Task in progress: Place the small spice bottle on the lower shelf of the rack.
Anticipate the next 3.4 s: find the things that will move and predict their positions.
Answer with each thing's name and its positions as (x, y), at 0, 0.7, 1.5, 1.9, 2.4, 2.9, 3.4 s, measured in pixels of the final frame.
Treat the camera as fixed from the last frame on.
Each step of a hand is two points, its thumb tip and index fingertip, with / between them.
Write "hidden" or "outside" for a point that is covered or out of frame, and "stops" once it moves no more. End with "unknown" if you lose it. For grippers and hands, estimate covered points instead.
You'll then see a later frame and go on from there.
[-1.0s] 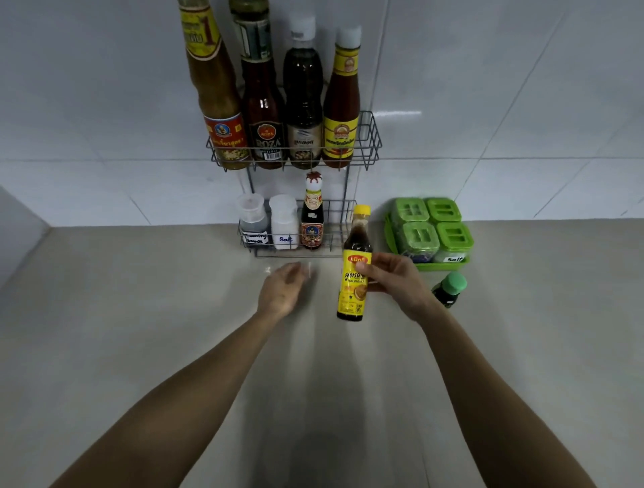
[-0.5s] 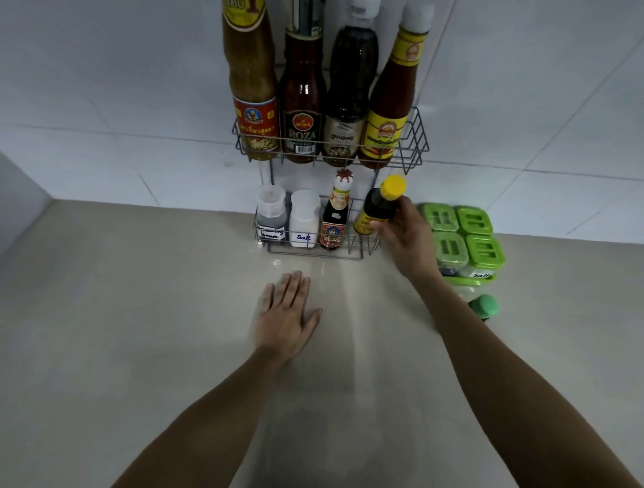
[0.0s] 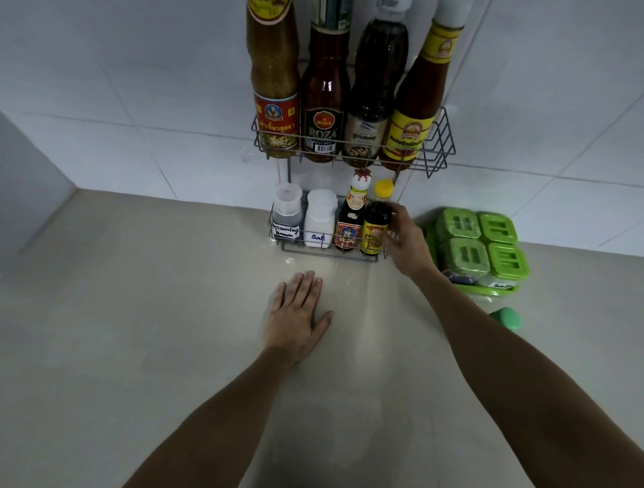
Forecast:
small dark bottle with green cap and label: (502, 321) (502, 321) (506, 343) (478, 331) (448, 323) (465, 241) (413, 203)
left hand: (329, 310)/(316, 276) (349, 309)/(340, 274) (505, 330)/(498, 308) (462, 278)/(460, 268) (444, 262)/(444, 250) (381, 299)/(366, 262) (363, 324)/(349, 286)
right hand: (376, 231)/(387, 205) (402, 299)/(407, 282) (464, 345)/(473, 325) (465, 337)/(457, 329) (425, 324)/(427, 313) (439, 252)/(458, 228) (399, 219)/(413, 195)

